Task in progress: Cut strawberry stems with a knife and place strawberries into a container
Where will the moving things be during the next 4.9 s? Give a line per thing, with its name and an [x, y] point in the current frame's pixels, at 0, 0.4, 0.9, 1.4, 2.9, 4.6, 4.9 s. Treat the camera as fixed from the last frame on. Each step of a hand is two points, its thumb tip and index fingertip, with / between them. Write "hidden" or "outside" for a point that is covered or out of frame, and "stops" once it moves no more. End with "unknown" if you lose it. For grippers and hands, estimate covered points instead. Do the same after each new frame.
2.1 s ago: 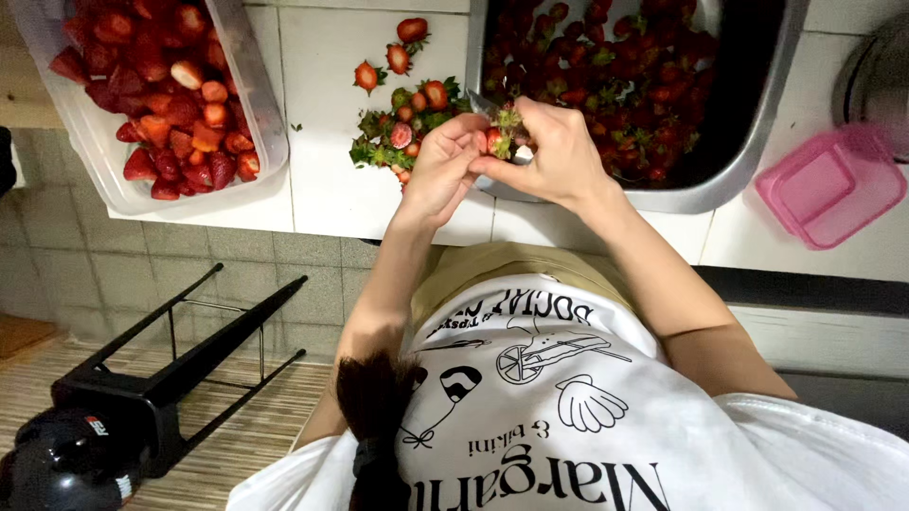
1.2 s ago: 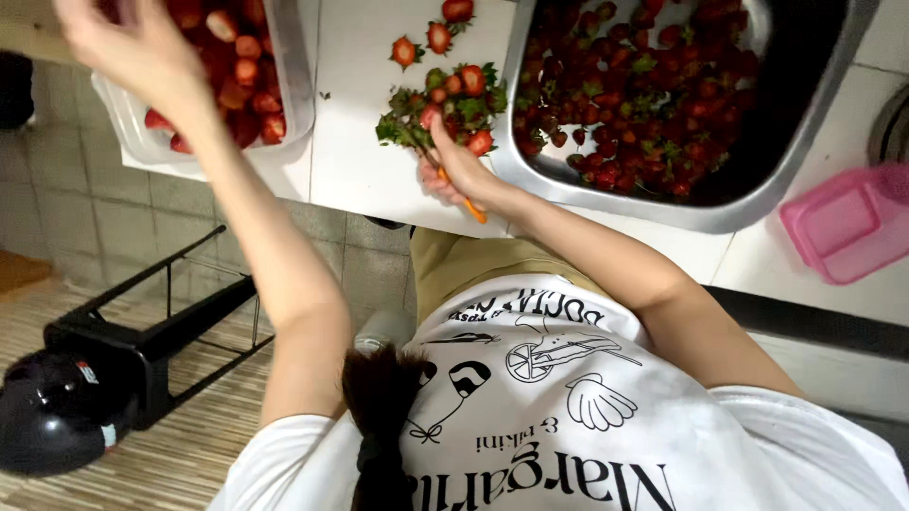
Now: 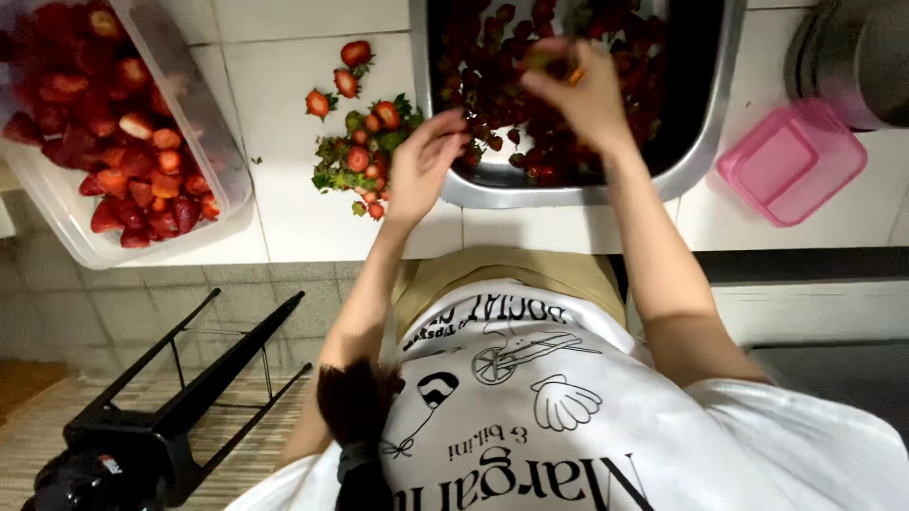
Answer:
orange-handled paring knife: [572, 64] [448, 111] [400, 140] [372, 209] [444, 139] [413, 188] [598, 27]
red strawberry: [543, 62] [420, 143] [405, 154] [133, 146] hidden hidden hidden
left hand: [457, 140]/[460, 113] [414, 153]/[415, 123] [397, 158]/[398, 132] [97, 144]/[131, 114] [439, 139]/[427, 125] unknown
right hand: [525, 77]/[535, 49] [409, 175]/[455, 126] [386, 176]/[419, 161] [340, 156]/[360, 205] [430, 133]/[431, 113] [378, 141]/[403, 186] [576, 41]/[595, 38]

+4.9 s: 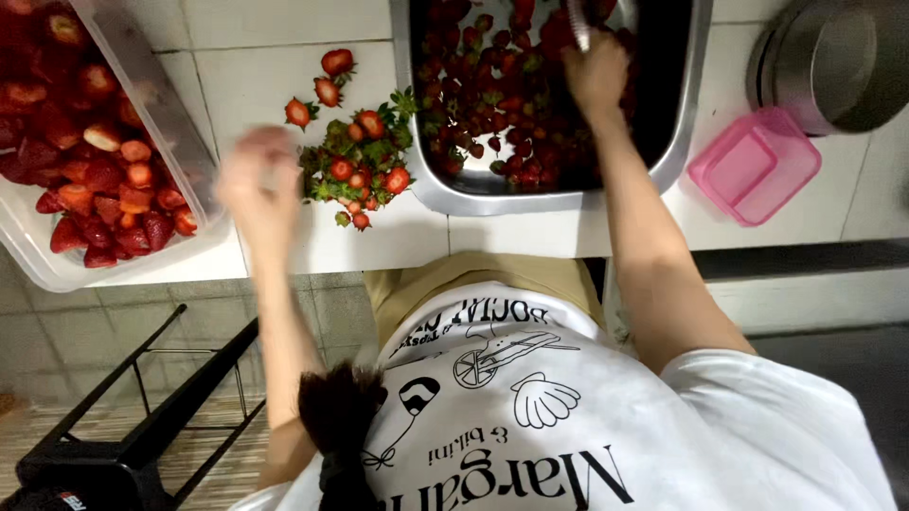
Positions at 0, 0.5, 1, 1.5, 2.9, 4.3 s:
orange-handled paring knife: [582, 37] [568, 5] [477, 94] [436, 109] [561, 46] [452, 118]
dark red strawberry: hidden [550, 30] [423, 119] [428, 135] hidden hidden
left hand: [270, 146]/[283, 133] [423, 151]/[424, 131] [407, 116]/[412, 94] [406, 127]/[418, 111] [345, 126]/[347, 110] [429, 133]/[438, 114]
right hand: [562, 50]/[579, 47] [535, 45]/[569, 7] [439, 157]/[463, 89] [408, 157]/[447, 136] [557, 56]/[557, 28] [434, 162]/[464, 138]

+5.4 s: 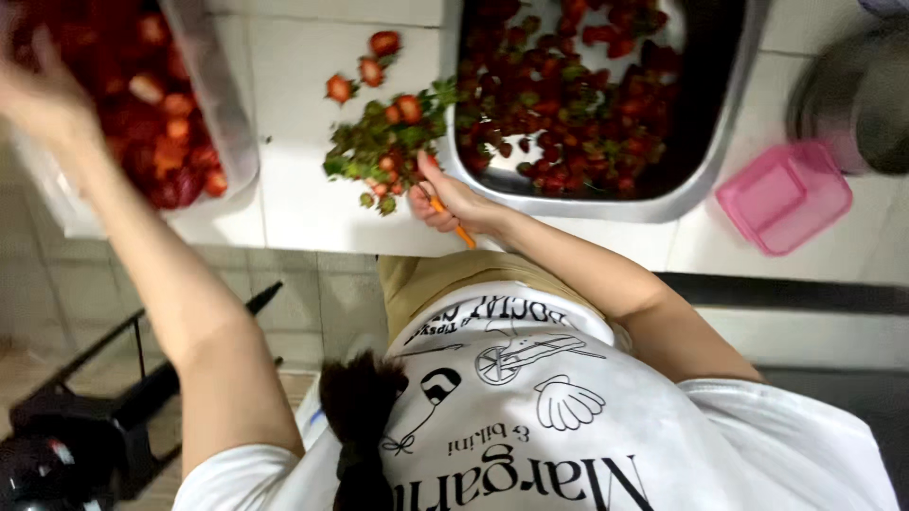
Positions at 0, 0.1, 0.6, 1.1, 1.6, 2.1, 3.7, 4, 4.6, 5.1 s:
orange-handled paring knife: [438, 206] [473, 182] [634, 38] [518, 96] [457, 115] [452, 115] [600, 82] [673, 52] [556, 86] [498, 115]
red strawberry: hidden hidden hidden [500, 111] [451, 142] [448, 142] hidden hidden hidden hidden
red strawberry: hidden hidden hidden hidden hidden hidden hidden hidden [514, 117] [492, 132]
left hand: [41, 32]/[17, 10] [58, 30]/[38, 10] [393, 119]/[395, 74] [481, 108]/[487, 87] [429, 134]/[445, 119] [429, 138]/[446, 123] unknown
right hand: [419, 152]/[426, 205] [462, 134]/[459, 186] [607, 48]/[640, 49] [486, 119]/[505, 100] [425, 171]/[464, 131] [429, 161]/[463, 140] [565, 98]/[576, 103] [648, 69]/[678, 53] [510, 143]/[548, 88] [471, 145]/[514, 119]

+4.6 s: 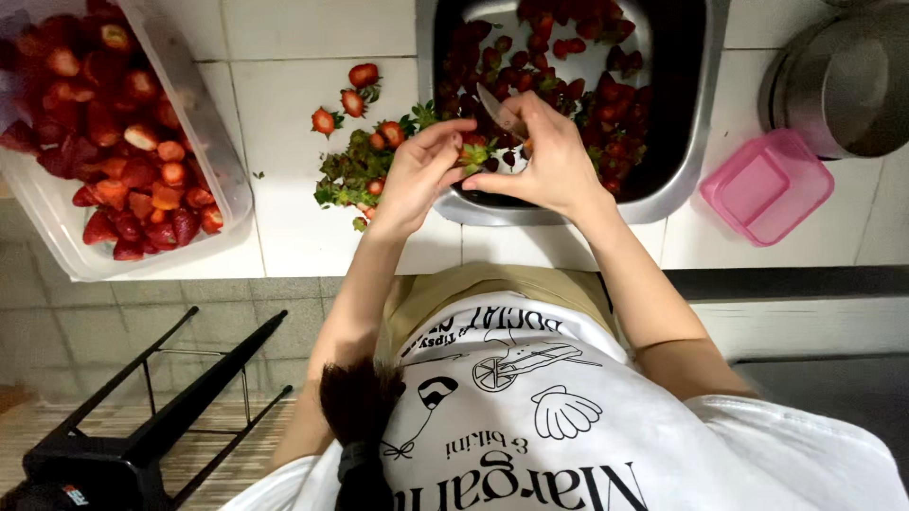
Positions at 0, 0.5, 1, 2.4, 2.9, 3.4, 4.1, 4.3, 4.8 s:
orange-handled paring knife: [507, 121] [458, 150] [374, 162] [629, 53] [509, 98] [496, 108] [389, 137] [368, 206] [529, 135]
red strawberry: [474, 149] [455, 165] [324, 137] hidden hidden hidden hidden hidden hidden
large red strawberry: hidden hidden hidden [606, 74] [488, 122] [478, 126] [351, 112] [134, 135] hidden
left hand: [461, 140]/[472, 122] [438, 152]/[446, 147] [312, 141]/[306, 126] [500, 148]/[511, 132] [467, 112]/[478, 94] [457, 115]/[467, 91] [348, 123]/[334, 104] [147, 120]/[117, 113] [53, 59]/outside
right hand: [470, 176]/[500, 123] [435, 180]/[474, 152] [371, 167]/[407, 195] [587, 84]/[600, 76] [466, 152]/[512, 115] [461, 134]/[506, 123] [397, 135]/[433, 170] [351, 142]/[365, 203] [511, 126]/[519, 155]

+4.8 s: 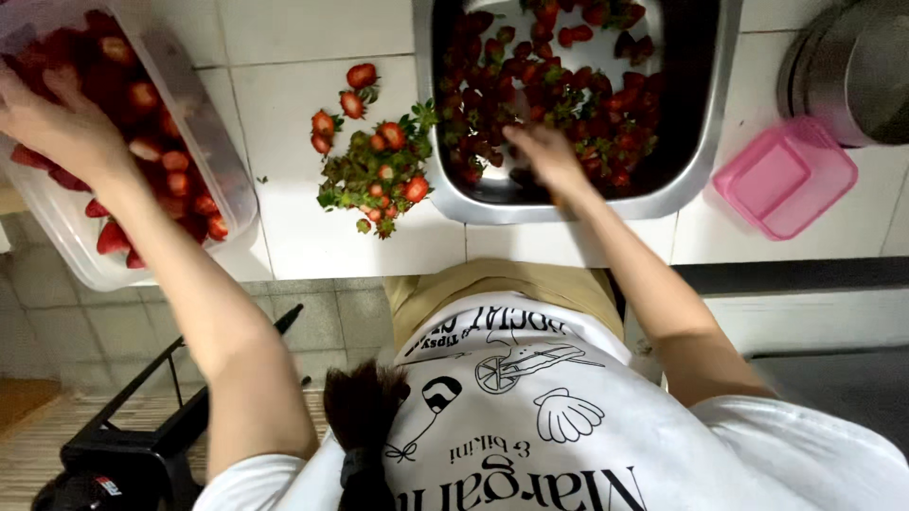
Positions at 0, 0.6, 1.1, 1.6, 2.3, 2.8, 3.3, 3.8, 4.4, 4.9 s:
orange-handled paring knife: [528, 135] [468, 67] [501, 98] [501, 154] [460, 131] [407, 186] [452, 171] [494, 59] [506, 49] [499, 102]
red strawberry: hidden hidden [474, 69] [446, 121] [452, 150] [305, 136] hidden hidden hidden hidden
left hand: [55, 82]/outside [396, 174]/[401, 167] [418, 140]/[423, 123] [443, 133]/[442, 110] [446, 156]/[444, 132] [318, 146]/[306, 133] [129, 152]/[77, 119] [367, 165]/[373, 153] [434, 139]/[447, 129] [440, 133]/[442, 110]
right hand: [509, 126]/[518, 155] [451, 92]/[470, 80] [455, 71]/[463, 65] [462, 118]/[451, 101] [430, 167]/[480, 150] [395, 164]/[415, 211] [424, 154]/[436, 193] [475, 79]/[501, 71] [508, 79]/[513, 57] [458, 104]/[465, 93]

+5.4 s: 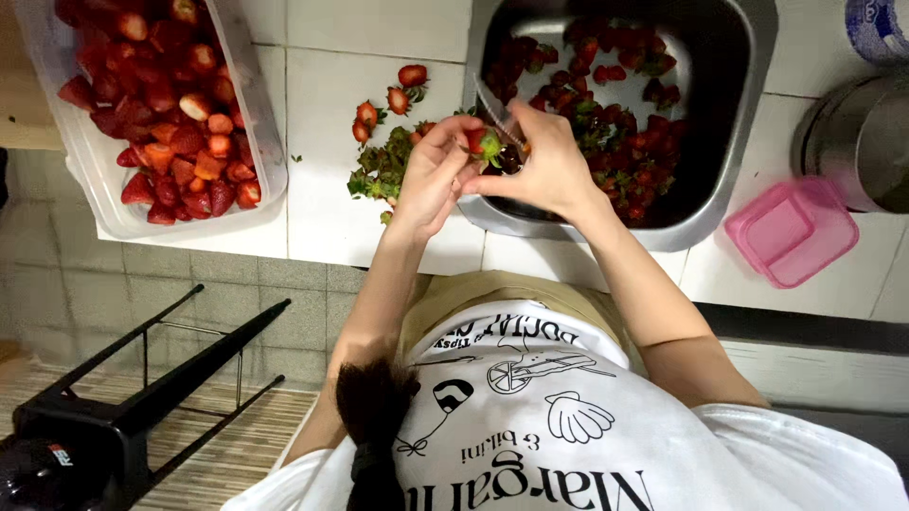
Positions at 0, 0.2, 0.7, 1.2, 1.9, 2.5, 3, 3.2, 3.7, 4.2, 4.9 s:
orange-handled paring knife: [506, 122] [490, 137] [459, 149] [399, 234] [613, 150] [626, 104] [513, 136] [508, 149] [467, 183] [488, 204] [629, 150]
red strawberry: [481, 142] [478, 153] [465, 143] [166, 138] hidden hidden hidden hidden hidden hidden hidden
red strawberry: hidden hidden hidden hidden hidden [564, 90] [505, 166] [502, 174] [386, 122] hidden hidden
left hand: [461, 135]/[473, 123] [460, 144]/[474, 132] [448, 139]/[454, 119] [168, 137]/[158, 121] [498, 112]/[502, 107] [560, 97]/[572, 76] [484, 163]/[505, 142] [480, 167]/[503, 147] [390, 139]/[382, 117] [378, 370]/[373, 355] [504, 138]/[526, 119]
right hand: [465, 182]/[504, 136] [455, 169]/[494, 146] [440, 156]/[473, 149] [407, 157]/[370, 224] [608, 134]/[600, 143] [584, 128]/[608, 131] [483, 189]/[526, 171] [483, 187]/[523, 185] [457, 154]/[476, 203] [494, 140]/[486, 192] [632, 130]/[618, 168]

